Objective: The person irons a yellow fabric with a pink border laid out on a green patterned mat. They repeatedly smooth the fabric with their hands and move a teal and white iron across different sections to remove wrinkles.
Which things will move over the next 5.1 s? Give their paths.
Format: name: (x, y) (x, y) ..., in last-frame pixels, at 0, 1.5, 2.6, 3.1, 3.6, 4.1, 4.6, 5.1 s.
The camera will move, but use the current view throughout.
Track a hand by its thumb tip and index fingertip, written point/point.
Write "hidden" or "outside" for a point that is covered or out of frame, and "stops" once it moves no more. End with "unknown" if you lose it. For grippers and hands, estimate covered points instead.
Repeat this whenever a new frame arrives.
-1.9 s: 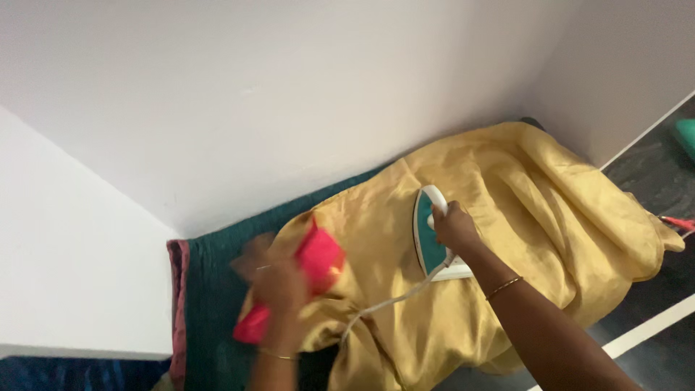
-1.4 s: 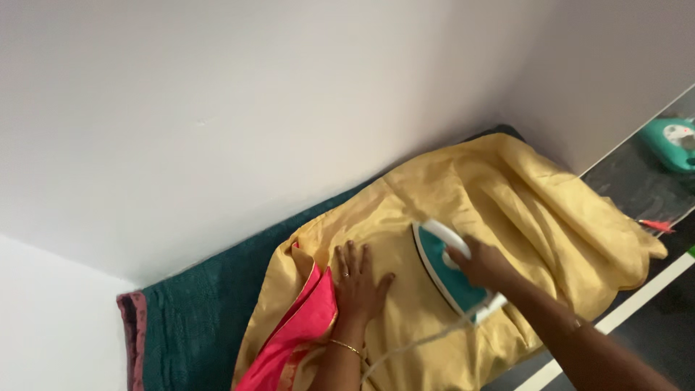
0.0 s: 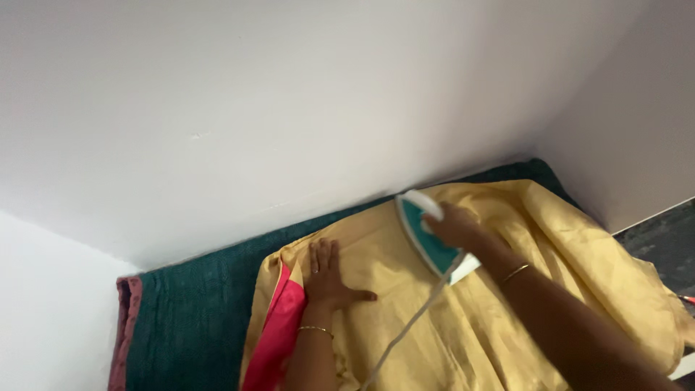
teal and white iron: (434, 237) (412, 265) (388, 287) (475, 290) (391, 263) (449, 262) (406, 298) (328, 340)
yellow fabric with pink border: (462, 299) (482, 292) (454, 292) (447, 308) (473, 287) (481, 306) (458, 306) (436, 341)
left hand: (375, 300)/(331, 240) (357, 309)/(332, 236) (351, 317)/(330, 236) (347, 316)/(328, 234) (349, 308)/(321, 236) (352, 304)/(320, 252) (342, 346)/(334, 322) outside/(306, 369)
right hand: (425, 216)/(438, 213) (403, 244)/(410, 253) (388, 276)/(395, 279) (473, 274)/(481, 284) (385, 247)/(391, 251) (455, 265)/(457, 257) (391, 271)/(405, 289) (318, 319)/(331, 336)

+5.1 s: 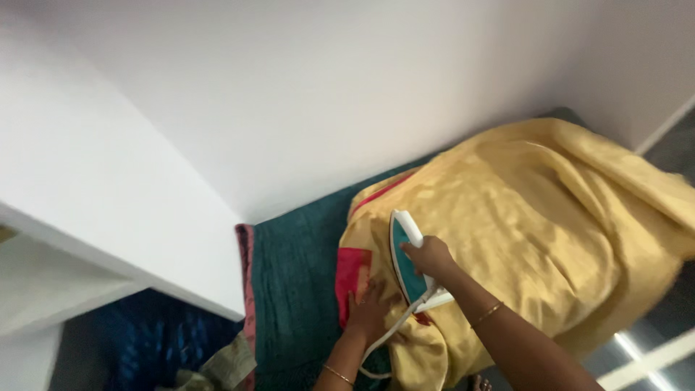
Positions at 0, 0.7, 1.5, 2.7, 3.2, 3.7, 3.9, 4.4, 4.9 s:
teal and white iron: (413, 263) outside outside outside outside outside outside outside outside
yellow fabric with pink border: (510, 239) (499, 233) (496, 227) (522, 235) (486, 238) (493, 242) (623, 221) stops
left hand: (403, 341)/(395, 294) (382, 250)/(368, 246) (408, 251)/(385, 234) (570, 281)/(599, 270) (342, 172)/(344, 170) outside/(625, 384) outside outside outside
right hand: (402, 246)/(415, 261) outside outside outside/(628, 383) (679, 373)/outside outside outside outside outside

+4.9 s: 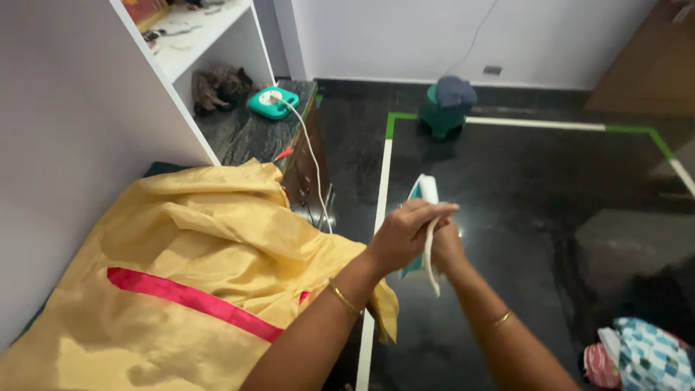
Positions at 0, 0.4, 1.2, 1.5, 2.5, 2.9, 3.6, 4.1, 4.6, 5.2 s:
teal and white iron: (419, 217) (454, 151) (421, 135) (462, 76) (521, 12) (397, 35) (276, 102) (267, 125) (262, 140) (262, 140)
yellow fabric with pink border: (190, 282) (190, 282) (190, 282) (190, 282) (190, 282) (190, 282) (201, 240) (199, 237) (196, 280) (196, 280)
left hand: (441, 220)/(453, 206) (406, 238)/(404, 232) (452, 103)/(448, 97) (443, 144)/(425, 126) (417, 143)/(404, 132) (371, 150)/(364, 148) (291, 189)/(277, 175) (282, 193)/(268, 181) (276, 153)/(274, 152) (263, 254)/(259, 255)
right hand: (420, 221)/(418, 228) (441, 152)/(440, 149) (421, 144)/(422, 134) (450, 88)/(447, 84) (506, 37)/(512, 14) (405, 44)/(399, 26) (284, 112)/(286, 101) (272, 135)/(276, 123) (276, 154)/(286, 138) (221, 225)/(210, 209)

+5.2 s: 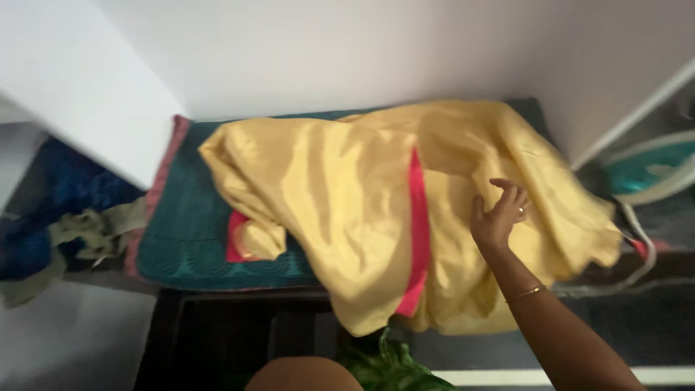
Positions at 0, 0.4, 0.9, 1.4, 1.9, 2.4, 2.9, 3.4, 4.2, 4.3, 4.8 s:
yellow fabric with pink border: (413, 212) (398, 201) (396, 198) (391, 204) (380, 208) (380, 167) (387, 185) (386, 188) (397, 193) stops
left hand: (461, 302)/(459, 295) (312, 193)/(312, 189) (334, 146)/(324, 147) (329, 166)/(319, 147) (282, 181)/(275, 171) (210, 73)/(206, 65) (226, 102)/(227, 110) (315, 128)/(282, 98) (387, 138)/(371, 126) (384, 132)/(377, 126) (374, 150)/(367, 152)
right hand: (478, 198)/(494, 180) (398, 173)/(409, 158) (320, 201)/(340, 188) (424, 171)/(453, 146) (483, 159)/(495, 135) (511, 74)/(522, 70) (491, 100)/(504, 87) (474, 114)/(512, 83) (458, 175)/(484, 157) stops

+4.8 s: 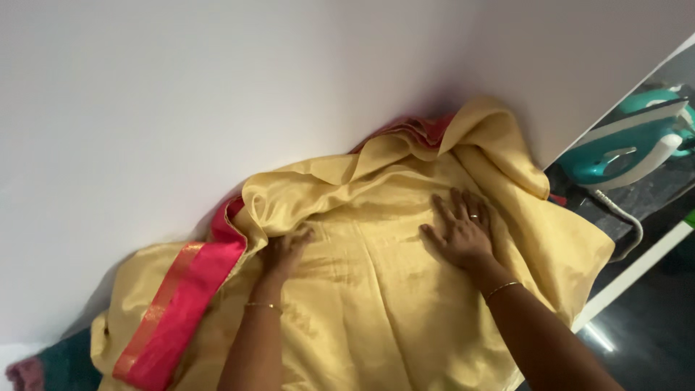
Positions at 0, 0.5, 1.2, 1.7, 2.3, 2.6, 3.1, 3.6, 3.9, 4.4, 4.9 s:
teal and white iron: (619, 148) (619, 148) (640, 159) (629, 193) (393, 330) (377, 233) (381, 301) (375, 296) (413, 301) (455, 280) (319, 285)
yellow fabric with pink border: (358, 266) (364, 271) (363, 283) stops
left hand: (313, 236)/(303, 235) (439, 239)/(418, 219) (673, 231)/(656, 189) (602, 242)/(592, 229) (312, 287)/(297, 280) (323, 299)/(287, 283) (342, 313)/(315, 283) (342, 308)/(308, 276) (342, 306)/(317, 277) (341, 303)/(312, 276) (307, 313)/(262, 291)
right hand: (423, 229)/(437, 195) (460, 227)/(469, 198) (637, 182)/(644, 181) (638, 209)/(636, 203) (371, 297)/(381, 275) (361, 210)/(373, 197) (365, 271)/(378, 256) (358, 265)/(372, 235) (405, 274)/(406, 241) (441, 270)/(433, 240) (279, 283)/(285, 260)

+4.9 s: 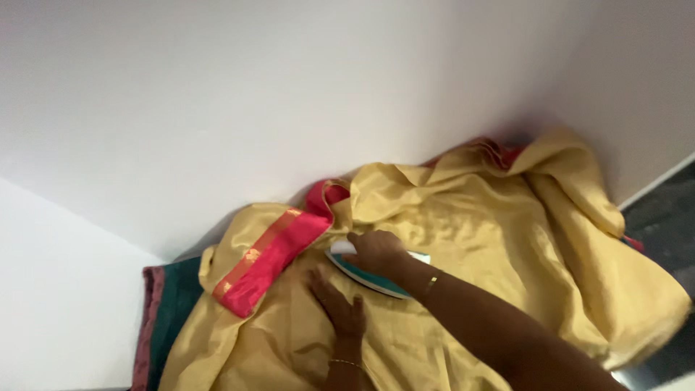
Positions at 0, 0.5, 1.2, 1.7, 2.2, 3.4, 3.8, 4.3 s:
teal and white iron: (377, 268) (463, 246) (397, 290) (324, 335) (425, 354) (389, 310) (468, 311) (626, 326)
left hand: (362, 289)/(327, 262) (374, 280)/(348, 259) (296, 347)/(267, 325) (266, 355)/(252, 331) (387, 328)/(374, 295) (408, 344)/(364, 300) (397, 329)/(369, 298) (474, 319)/(437, 289)
right hand: (344, 258)/(351, 241) (443, 211)/(459, 199) (372, 283)/(376, 262) (305, 307)/(320, 293) (416, 315)/(436, 310) (376, 281)/(382, 269) (459, 275)/(463, 265) (627, 315)/(641, 304)

